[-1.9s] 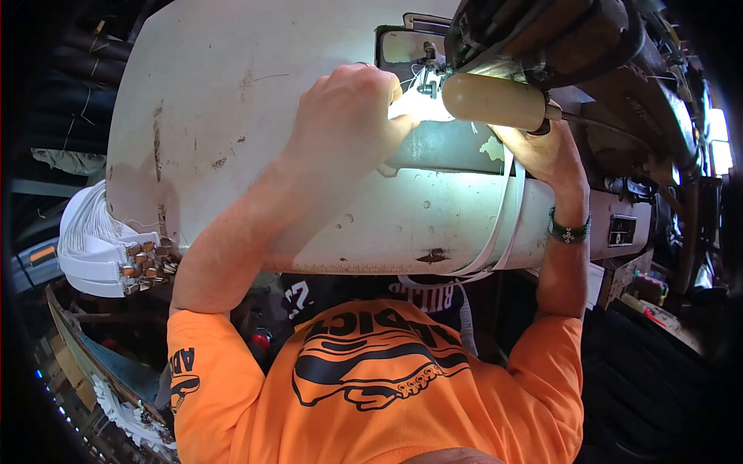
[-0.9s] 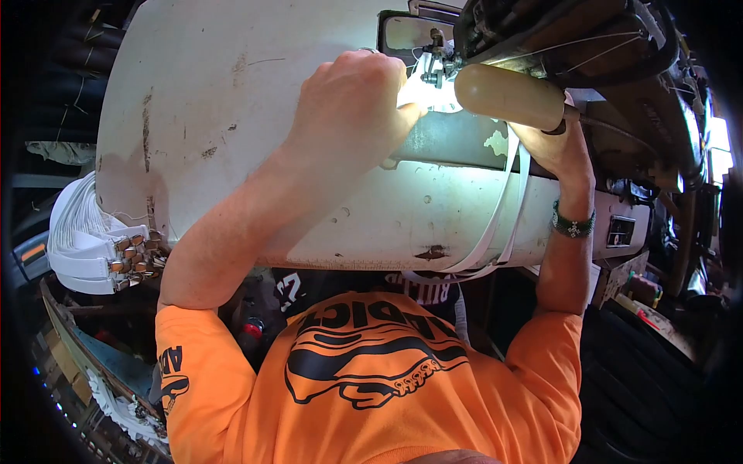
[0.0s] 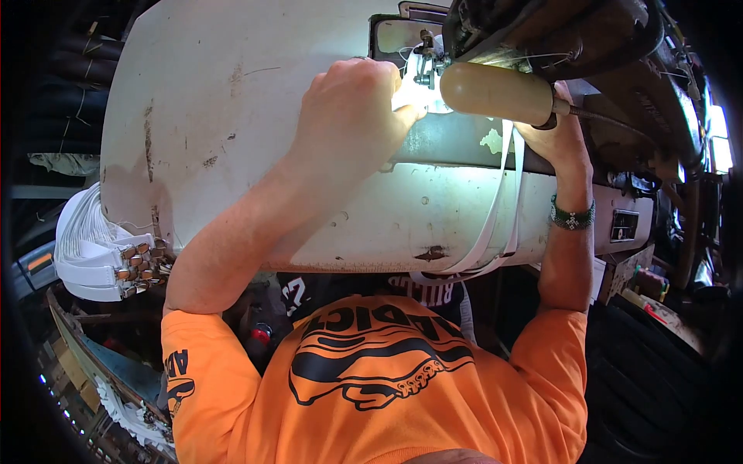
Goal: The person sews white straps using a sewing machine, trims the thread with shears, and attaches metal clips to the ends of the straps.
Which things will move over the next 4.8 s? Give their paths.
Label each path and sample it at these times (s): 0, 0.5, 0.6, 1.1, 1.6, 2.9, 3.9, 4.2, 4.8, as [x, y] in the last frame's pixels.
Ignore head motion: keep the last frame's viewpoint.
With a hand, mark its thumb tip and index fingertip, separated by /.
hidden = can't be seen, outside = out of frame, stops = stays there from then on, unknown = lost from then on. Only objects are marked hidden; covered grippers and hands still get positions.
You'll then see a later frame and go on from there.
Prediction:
left hand: [414, 109]/[380, 104] [416, 107]/[383, 102] [415, 108]/[382, 102] [418, 108]/[390, 100] [401, 110]/[388, 94] [393, 139]/[419, 116] [398, 155]/[418, 141] outside [387, 60]/[404, 28]
right hand: [510, 104]/[519, 90] [510, 100]/[530, 99] [508, 107]/[524, 94] [497, 103]/[507, 87] [541, 162]/[547, 127] [708, 134]/[702, 124] [523, 63]/[527, 59] [504, 30]/[508, 31] [494, 120]/[495, 115]

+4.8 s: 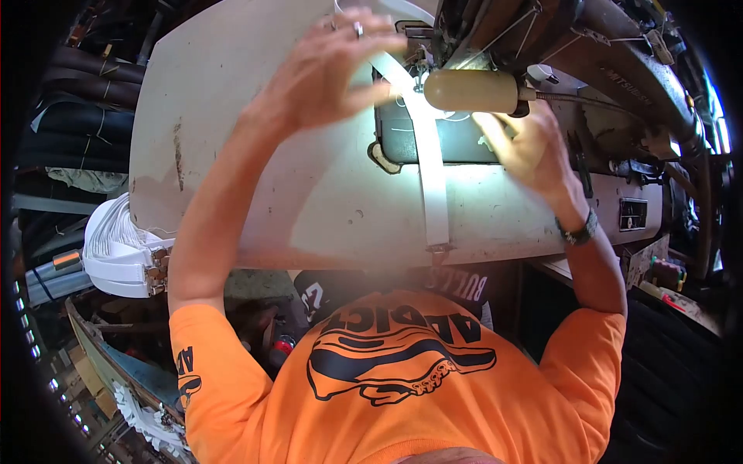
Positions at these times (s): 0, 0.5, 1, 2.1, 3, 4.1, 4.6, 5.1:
left hand: [386, 76]/[397, 46] [410, 144]/[414, 115] [408, 145]/[411, 119] [409, 166]/[409, 116] [403, 167]/[404, 112] [403, 170]/[409, 106] [398, 97]/[408, 50] [390, 90]/[402, 63]
right hand: [488, 120]/[489, 115] [461, 135]/[448, 110] [460, 136]/[445, 112] [464, 137]/[447, 116] [464, 138]/[451, 119] [467, 135]/[457, 127] [685, 125]/[689, 91] [694, 121]/[696, 107]

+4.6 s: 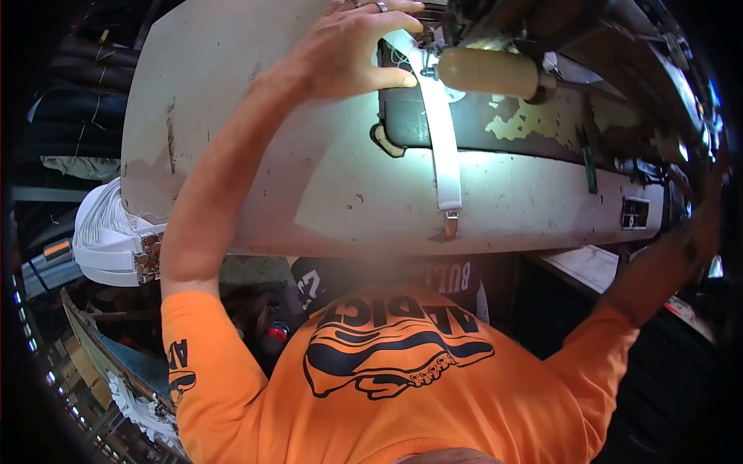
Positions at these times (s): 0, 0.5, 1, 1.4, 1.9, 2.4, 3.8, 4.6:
left hand: [405, 78]/[417, 30] [396, 72]/[409, 45] [385, 67]/[403, 47] [383, 66]/[396, 46] [399, 35]/[400, 30] [405, 26]/[403, 15] [406, 85]/[411, 58] [414, 76]/[413, 51]

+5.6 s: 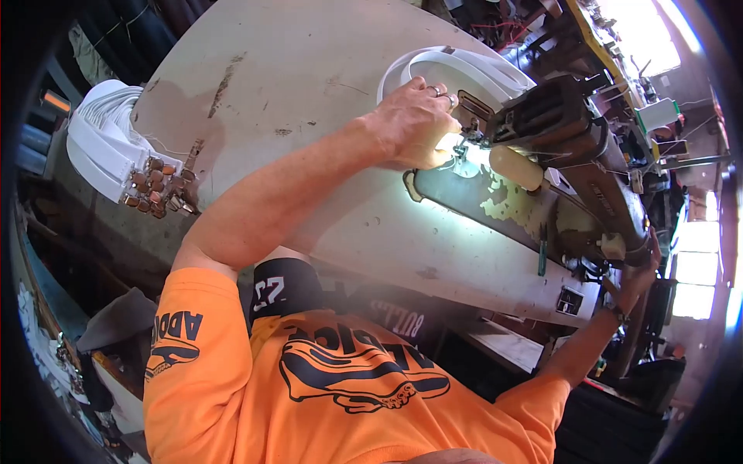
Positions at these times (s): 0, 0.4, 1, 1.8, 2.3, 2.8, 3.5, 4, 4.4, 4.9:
white Y-shaped suspender strap: [448, 142] [447, 131] [418, 80] [403, 80] [399, 97] [395, 100] [392, 90] [382, 78] [385, 91] [409, 98]
left hand: [443, 144]/[449, 126] [442, 136]/[451, 117] [418, 92]/[425, 70] [404, 93]/[404, 73] [406, 80]/[398, 87] [408, 82]/[398, 97] [410, 67]/[381, 89] [329, 29]/[296, 30] [276, 23]/[241, 19] [421, 105]/[416, 87]
right hand: [656, 250]/[653, 233] [653, 234]/[647, 221] [653, 234]/[645, 221] [510, 177]/[512, 162] [492, 148]/[493, 137] [497, 150]/[497, 142] [492, 144]/[492, 140] [484, 138]/[485, 136] [481, 141]/[484, 137] [509, 179]/[518, 172]

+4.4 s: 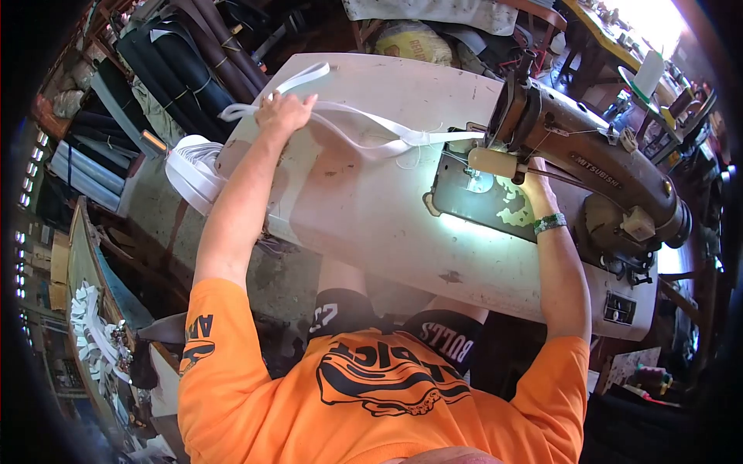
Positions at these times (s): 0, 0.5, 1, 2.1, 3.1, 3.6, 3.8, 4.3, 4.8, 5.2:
white Y-shaped suspender strap: [412, 138] [432, 140] [438, 118] [438, 127] [448, 127] [450, 122] [448, 120] [447, 120] [443, 121] [420, 130]
green-handled thread snips: [574, 253] [574, 253] [574, 253] [575, 250] [429, 161] [413, 177] [437, 163] [439, 160] [412, 169] [535, 246]
left hand: [317, 95]/[291, 94] [432, 141]/[427, 127] [430, 123]/[424, 110] [431, 127]/[429, 118] [425, 119]/[426, 115] [425, 116]/[424, 110] [426, 114]/[426, 108] [425, 116]/[425, 109] [423, 117]/[422, 108] [395, 93]/[381, 102]
right hand: [503, 165]/[506, 162] [518, 186]/[526, 178] [439, 180]/[451, 155] [573, 248]/[586, 245] [428, 169]/[436, 164] [408, 174]/[417, 170] [431, 169]/[444, 166] [434, 165]/[446, 162] [406, 167]/[417, 170] [527, 240]/[537, 231]

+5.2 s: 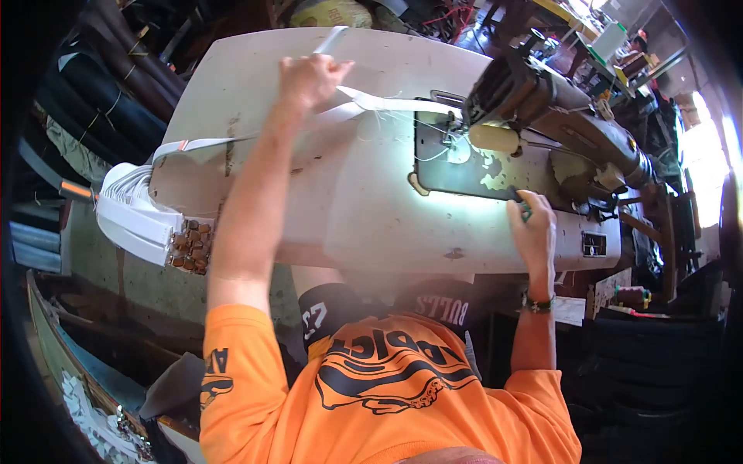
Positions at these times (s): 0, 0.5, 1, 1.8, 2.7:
white Y-shaped suspender strap: [367, 102] [348, 117] [352, 131] stops
green-handled thread snips: [521, 206] [551, 194] [555, 200] stops
left hand: [351, 67]/[332, 78] [243, 81]/[232, 84] [365, 184]/[373, 160] [344, 220]/[337, 215] [338, 226]/[333, 221]
right hand: [513, 203]/[520, 192] [547, 192]/[556, 183] [552, 206]/[566, 192] [552, 205]/[563, 196] [550, 204]/[561, 195]

